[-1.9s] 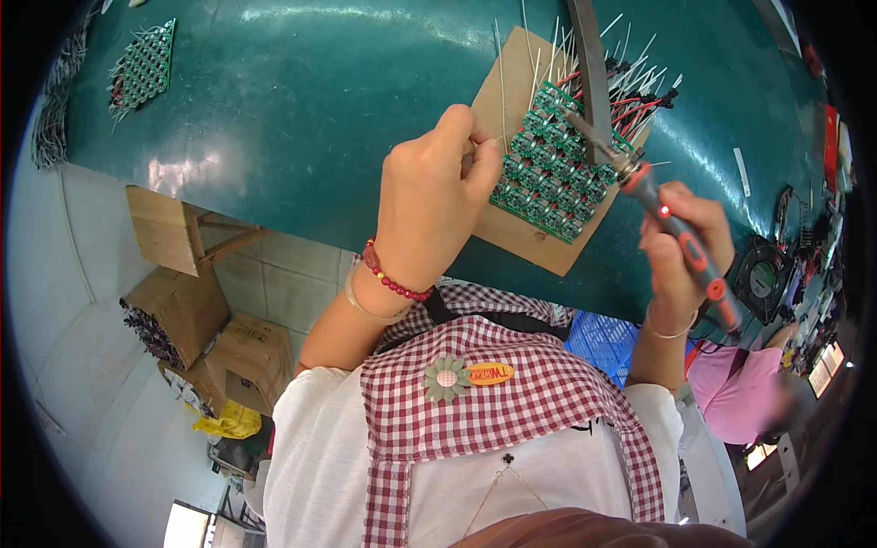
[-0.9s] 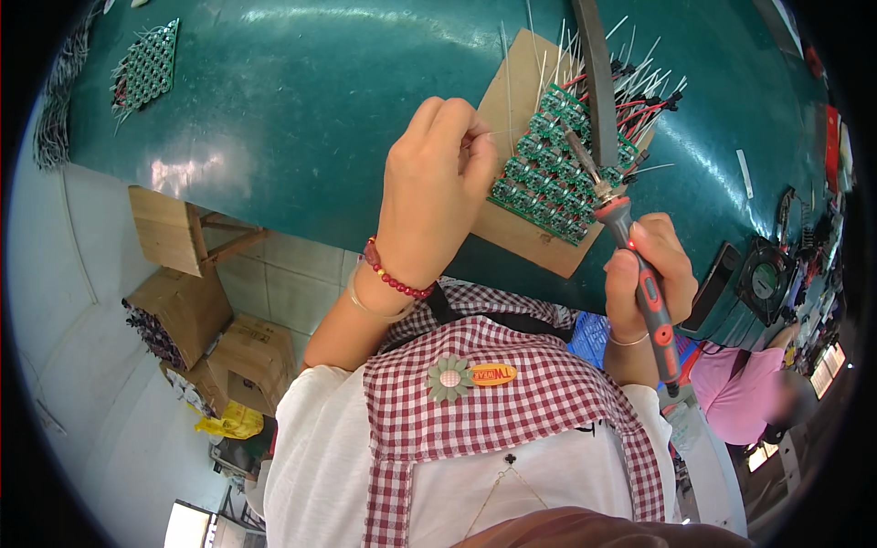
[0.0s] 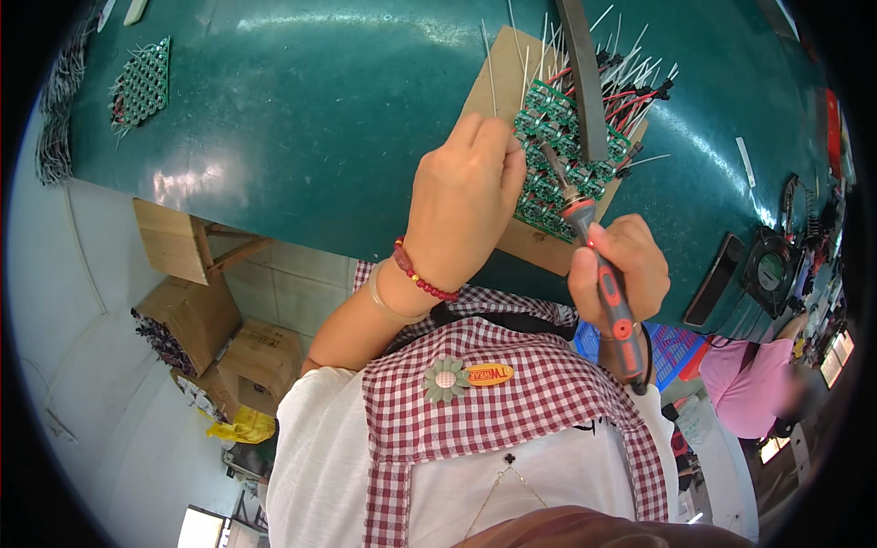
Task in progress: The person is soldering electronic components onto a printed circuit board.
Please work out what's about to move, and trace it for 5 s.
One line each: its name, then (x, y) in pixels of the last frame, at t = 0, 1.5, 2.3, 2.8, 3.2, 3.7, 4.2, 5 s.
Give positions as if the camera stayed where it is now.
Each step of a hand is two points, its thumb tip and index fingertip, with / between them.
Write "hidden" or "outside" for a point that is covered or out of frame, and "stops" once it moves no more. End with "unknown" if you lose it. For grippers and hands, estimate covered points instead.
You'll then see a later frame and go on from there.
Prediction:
red and gray soldering iron: (591, 240) (640, 270) (625, 259) (634, 269) (622, 261) (680, 238) (665, 259) (648, 277)
thin solder wire: (529, 145) (547, 158) (565, 166) (566, 167) (567, 167) (597, 228) (564, 194) (574, 186)
left hand: (512, 151)/(502, 153) (527, 158)/(515, 154) (546, 172)/(540, 169) (552, 176)/(541, 170) (551, 171)/(541, 170) (583, 227)/(574, 221) (546, 196)/(538, 200) (559, 193)/(548, 194)
right hand: (581, 243)/(593, 230) (631, 278)/(650, 262) (619, 262)/(630, 252) (624, 272)/(635, 262) (613, 265)/(624, 249) (642, 271)/(674, 247) (652, 265)/(662, 252) (632, 278)/(635, 263)

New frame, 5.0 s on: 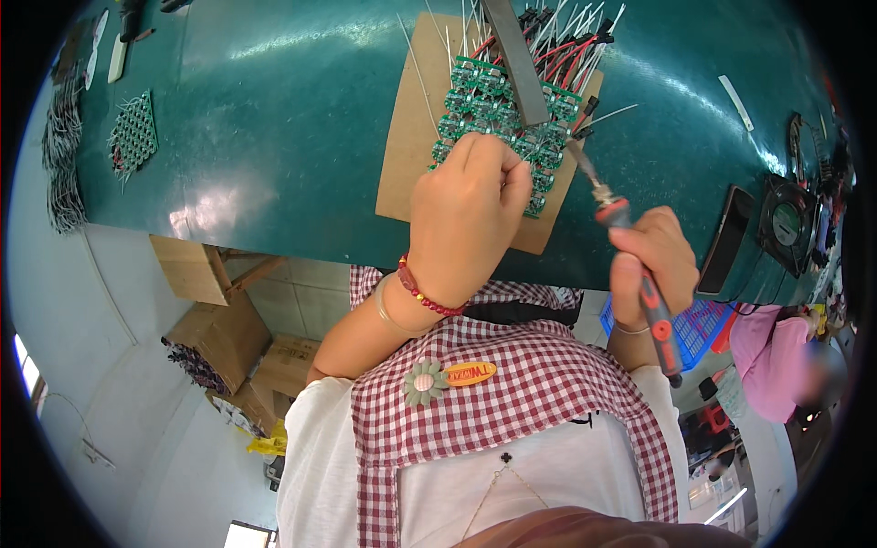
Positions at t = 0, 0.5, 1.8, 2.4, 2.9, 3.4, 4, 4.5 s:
red and gray soldering iron: (629, 245) (711, 206) (684, 150) (736, 159) (631, 249) (650, 266) (699, 245) (687, 235)
thin solder wire: (533, 159) (544, 158) (567, 143) (546, 140) (583, 288) (567, 311) (576, 364) (494, 228)
left hand: (520, 168)/(504, 171) (532, 168)/(515, 170) (550, 148)/(540, 153) (533, 155)/(513, 154) (562, 295)/(548, 289) (536, 317)/(532, 315) (489, 362)/(512, 381) (477, 231)/(468, 242)
right hand: (611, 248)/(610, 232) (724, 212)/(723, 186) (690, 150)/(686, 143) (754, 172)/(731, 145) (582, 292)/(623, 261) (604, 300)/(645, 284) (649, 292)/(707, 258) (700, 235)/(689, 204)

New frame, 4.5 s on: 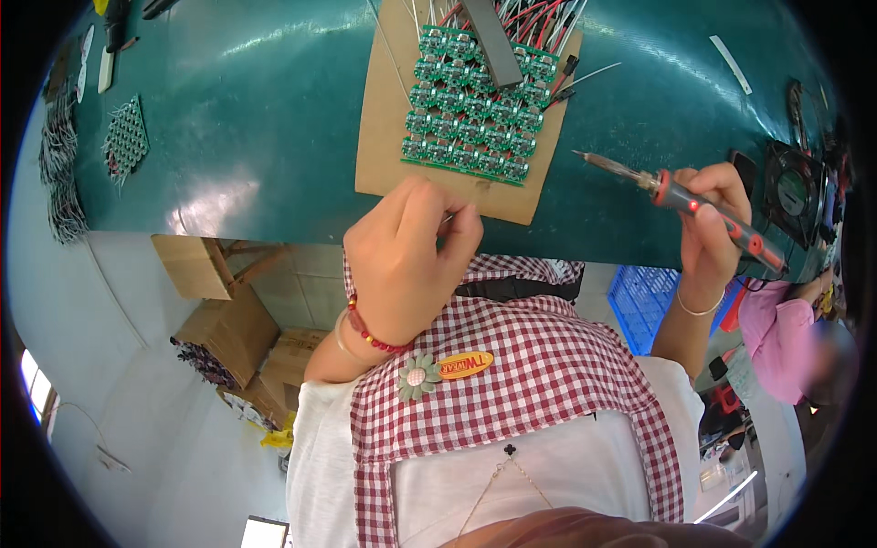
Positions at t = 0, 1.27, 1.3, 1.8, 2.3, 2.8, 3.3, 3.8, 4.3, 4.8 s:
red and gray soldering iron: (689, 203) (668, 169) (674, 169) (654, 157) (623, 173) (630, 178) (630, 178) (671, 83) (642, 71) (649, 69)
thin solder wire: (478, 200) (478, 198) (478, 197) (500, 122) (516, 124) (519, 125) (522, 126) (525, 127) stops
left hand: (461, 204)/(451, 215) (463, 209)/(452, 214) (463, 208)/(452, 213) (468, 126)/(470, 139) (487, 129)/(486, 138) (492, 131)/(492, 145) (497, 132)/(495, 144) (507, 139)/(487, 159) unknown
right hand: (703, 202)/(690, 170) (683, 168)/(674, 156) (687, 167)/(678, 154) (653, 162)/(657, 143) (615, 177)/(631, 159) (623, 183)/(640, 164) (625, 184)/(642, 168) (682, 70)/(669, 67) (644, 59)/(638, 68) (652, 57)/(642, 59)

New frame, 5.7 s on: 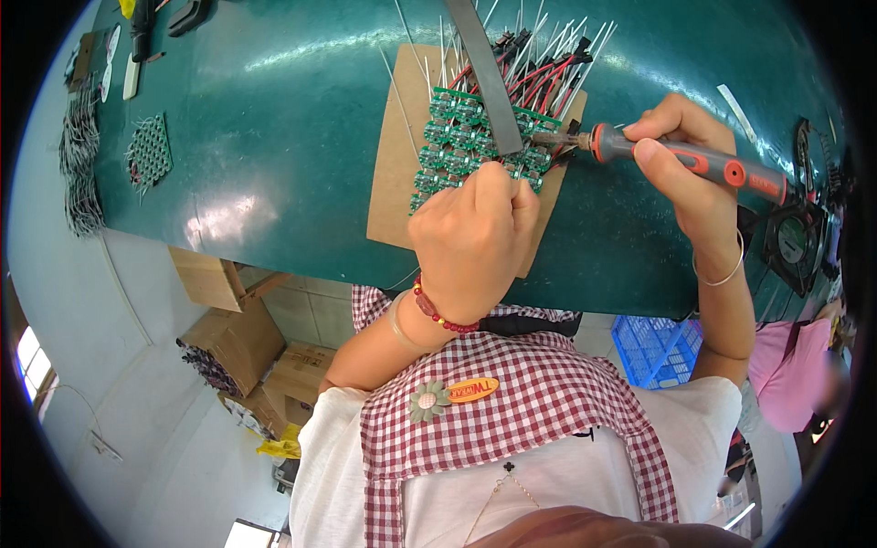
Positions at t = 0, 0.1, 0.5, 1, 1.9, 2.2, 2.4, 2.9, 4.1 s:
red and gray soldering iron: (640, 148) (650, 153) (702, 193) (588, 218) (545, 240) (559, 251) (553, 241) (577, 258) (581, 220)
thin solder wire: (528, 174) (529, 179) (471, 188) (470, 149) hidden hidden hidden hidden hidden
left hand: (506, 182)/(496, 202) (506, 188)/(494, 208) (458, 200)/(442, 210) (454, 158)/(442, 161) (477, 150)/(465, 154) (476, 150)/(464, 153) (481, 149)/(467, 150) (468, 146)/(453, 152) (470, 144)/(458, 151)
right hand: (639, 147)/(635, 143) (658, 149)/(651, 140) (709, 227)/(706, 178) (573, 223)/(588, 205) (534, 234)/(536, 223) (546, 240)/(552, 225) (542, 232)/(546, 219) (566, 263)/(584, 249) (571, 223)/(579, 207)

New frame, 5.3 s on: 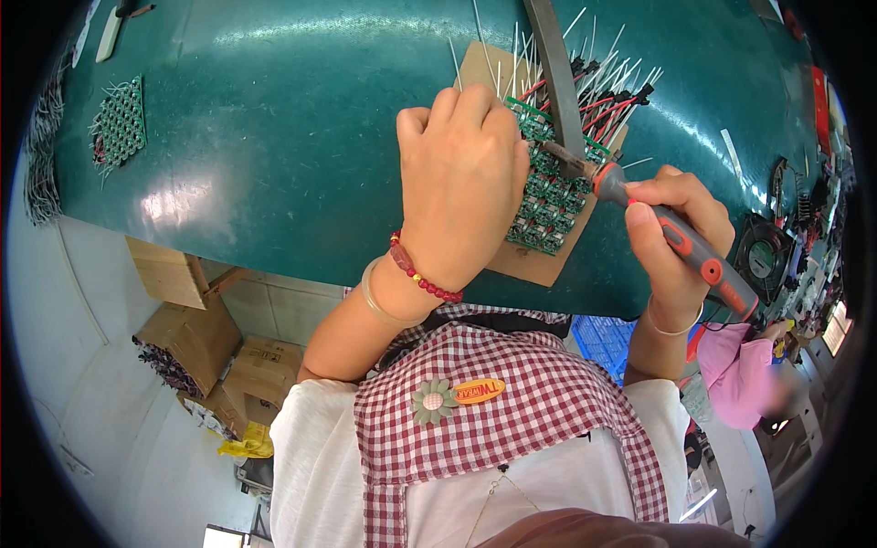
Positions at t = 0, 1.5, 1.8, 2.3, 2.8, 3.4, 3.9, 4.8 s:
red and gray soldering iron: (644, 211) (611, 224) (601, 235) (601, 234) (619, 198) (643, 178) (639, 176) (601, 222)
thin solder wire: hidden (520, 136) (515, 134) (519, 134) (573, 234) (496, 164) (500, 159) (486, 149)
left hand: (509, 141)/(505, 144) (497, 138)/(491, 137) (491, 135)/(484, 138) (499, 127)/(490, 130) (556, 239)/(538, 236) (478, 179)/(463, 188) (480, 168)/(470, 177) (469, 165)/(459, 170)
right hand: (631, 211)/(635, 195) (596, 230)/(614, 214) (578, 238)/(598, 225) (581, 236)/(603, 222) (575, 233)/(603, 196) (640, 186)/(632, 161) (637, 184)/(629, 164) (592, 230)/(605, 209)

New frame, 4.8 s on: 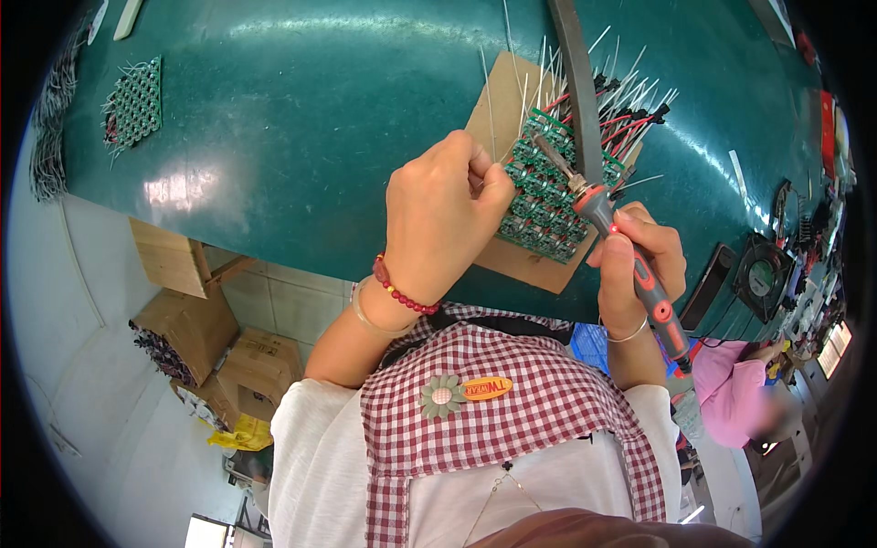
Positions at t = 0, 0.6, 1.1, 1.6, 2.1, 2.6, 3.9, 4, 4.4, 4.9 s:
red and gray soldering iron: (612, 233) (608, 238) (582, 242) (638, 246) (625, 170) (636, 174) (643, 258) (638, 262) (654, 268) (662, 238)
thin solder wire: (506, 156) (508, 157) (512, 149) (511, 153) (551, 260) (568, 242) hidden hidden hidden hidden
long dark metal bar: (581, 86) (581, 86) (581, 86) (581, 86) (588, 95) (605, 99) (656, 94) stops
left hand: (488, 170)/(479, 174) (492, 169)/(480, 175) (496, 162)/(484, 167) (499, 168)/(483, 172) (539, 265)/(521, 264) (543, 246)/(544, 243) (554, 187)/(551, 191) (557, 186)/(554, 189) (556, 185)/(550, 189) (553, 180)/(548, 185)
right hand: (603, 240)/(617, 220) (596, 241)/(612, 225) (570, 241)/(590, 228) (638, 262)/(646, 240) (573, 183)/(606, 158) (600, 176)/(621, 162) (639, 259)/(649, 243) (634, 262)/(644, 246) (645, 275)/(660, 257) (660, 246)/(663, 224)

